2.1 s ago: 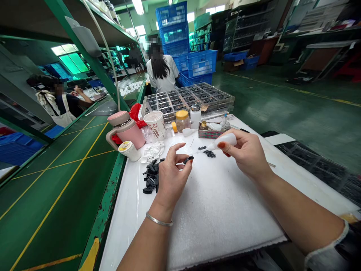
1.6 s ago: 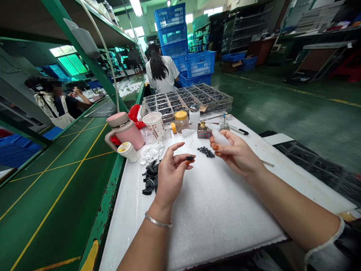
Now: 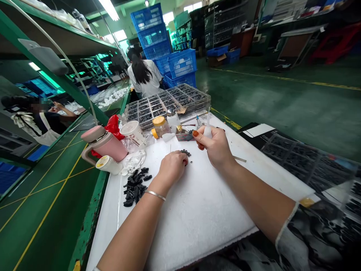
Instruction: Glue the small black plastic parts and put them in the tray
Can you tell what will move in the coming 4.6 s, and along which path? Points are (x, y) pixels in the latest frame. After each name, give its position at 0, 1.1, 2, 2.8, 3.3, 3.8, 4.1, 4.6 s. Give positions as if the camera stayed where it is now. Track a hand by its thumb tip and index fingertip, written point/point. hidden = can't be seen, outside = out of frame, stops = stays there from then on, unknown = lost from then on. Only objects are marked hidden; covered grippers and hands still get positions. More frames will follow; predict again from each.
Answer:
white needle-tip glue bottle: (208, 131) (187, 158) (180, 182) (177, 176) (176, 177) stops
black plastic part: (191, 135) (172, 167) (164, 193) (167, 196) stops
left hand: (182, 162)/(187, 164) (151, 173)/(151, 170) (160, 186)/(156, 187) (160, 188)/(158, 190) (162, 191)/(159, 191) (162, 191)/(159, 192) (163, 192)/(160, 192) (165, 190)/(162, 191)
right hand: (192, 131)/(197, 139) (176, 170)/(178, 171) (164, 193)/(169, 193) (162, 194)/(174, 193) (162, 197)/(175, 194) (162, 197)/(177, 193) stops

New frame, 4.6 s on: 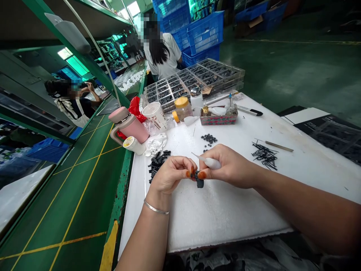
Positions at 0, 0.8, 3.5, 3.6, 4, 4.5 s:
white needle-tip glue bottle: (212, 163) (209, 151) outside outside outside (325, 117)
black plastic part: (199, 181) (194, 157) hidden hidden hidden hidden
left hand: (195, 173)/(191, 173) (196, 162)/(193, 153) unknown
right hand: (197, 180)/(211, 177) (193, 158)/(200, 160) outside outside outside (271, 126)/(268, 124)

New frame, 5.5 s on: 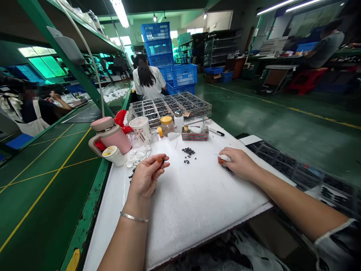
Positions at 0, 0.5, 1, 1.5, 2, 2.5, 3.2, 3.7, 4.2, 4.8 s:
white needle-tip glue bottle: (225, 158) (214, 155) (211, 150) (193, 146) (192, 165) (184, 176) (196, 147) (195, 141) (192, 142) (198, 143)
black plastic part: (163, 160) (166, 161) (168, 162) (171, 163) (176, 168) (174, 167) (169, 164) stops
thin black pin: hidden hidden (206, 161) (176, 156) hidden hidden (170, 159) hidden hidden hidden
left hand: (165, 159)/(164, 156) (170, 163)/(171, 153) (166, 157)/(170, 155) (174, 164)/(172, 157) (179, 168)/(170, 153) (180, 169)/(174, 154) (175, 165)/(171, 163) (174, 162)/(174, 161) stops
right hand: (221, 160)/(220, 162) (214, 159)/(210, 161) (208, 155)/(206, 158) (179, 153)/(179, 152) (183, 163)/(178, 165) (183, 167)/(177, 171) (184, 150)/(183, 146) (192, 140)/(193, 137) (189, 142)/(192, 140) (189, 147)/(195, 144)

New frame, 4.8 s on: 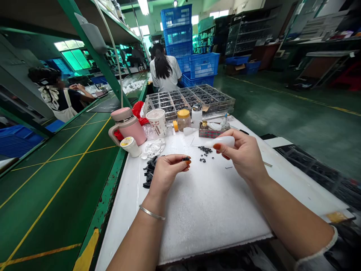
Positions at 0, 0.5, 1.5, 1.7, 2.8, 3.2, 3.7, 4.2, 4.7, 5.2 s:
white needle-tip glue bottle: (223, 142) (220, 145) (219, 147) (219, 147) (225, 141) (215, 150) (207, 157) (223, 143) (243, 135) (241, 134)
black plastic part: (186, 159) (188, 160) (188, 160) (188, 160) (188, 160) (189, 158) (194, 159) (209, 149) (224, 138) (221, 139)
left hand: (191, 161)/(190, 158) (193, 162)/(192, 160) (193, 163)/(193, 160) (193, 163)/(193, 160) (193, 163)/(193, 159) (192, 162)/(186, 146) (198, 162)/(188, 147) (192, 157)/(185, 148) (210, 157)/(214, 157) (211, 153)/(210, 153)
right hand: (212, 146)/(218, 142) (211, 149)/(212, 146) (210, 150)/(212, 148) (210, 150)/(212, 148) (217, 143)/(218, 142) (201, 158)/(207, 150) (197, 160)/(198, 161) (210, 144)/(214, 151) (226, 132)/(228, 142) (225, 133)/(228, 143)

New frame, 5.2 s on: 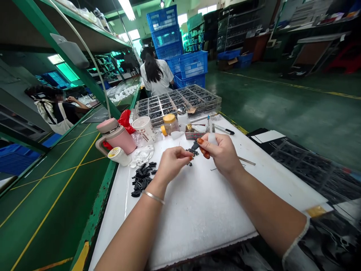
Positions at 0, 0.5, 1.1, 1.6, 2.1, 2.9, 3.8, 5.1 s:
white needle-tip glue bottle: (212, 139) (195, 157) (190, 165) (190, 168) (190, 169) (189, 162) (188, 159) (352, 222)
black plastic part: (195, 146) (183, 168) (178, 178) (177, 179) (178, 178) (177, 171) (177, 166) hidden
tiny black plastic cap: (192, 155) (169, 167) (171, 172) (174, 175) (175, 174) hidden hidden hidden
left hand: (192, 158)/(192, 158) (170, 166)/(168, 163) (171, 171)/(171, 170) (173, 173)/(173, 171) (174, 173)/(173, 171) (177, 170)/(176, 160) (181, 171)/(175, 157) unknown
right hand: (197, 140)/(203, 148) (181, 162)/(189, 169) (175, 173)/(186, 179) (173, 177)/(186, 181) (177, 175)/(187, 180) (177, 168)/(183, 173) (179, 164)/(180, 163) (343, 220)/(347, 221)

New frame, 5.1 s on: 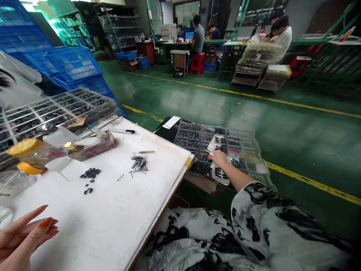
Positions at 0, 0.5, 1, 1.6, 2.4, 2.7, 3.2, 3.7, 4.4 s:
white needle-tip glue bottle: (212, 154) (213, 141) (182, 149) (115, 166) (16, 198) outside outside outside (31, 195)
black plastic part: hidden hidden outside outside outside outside outside outside (2, 238)
right hand: (209, 155)/(211, 154) (209, 141)/(210, 142) unknown

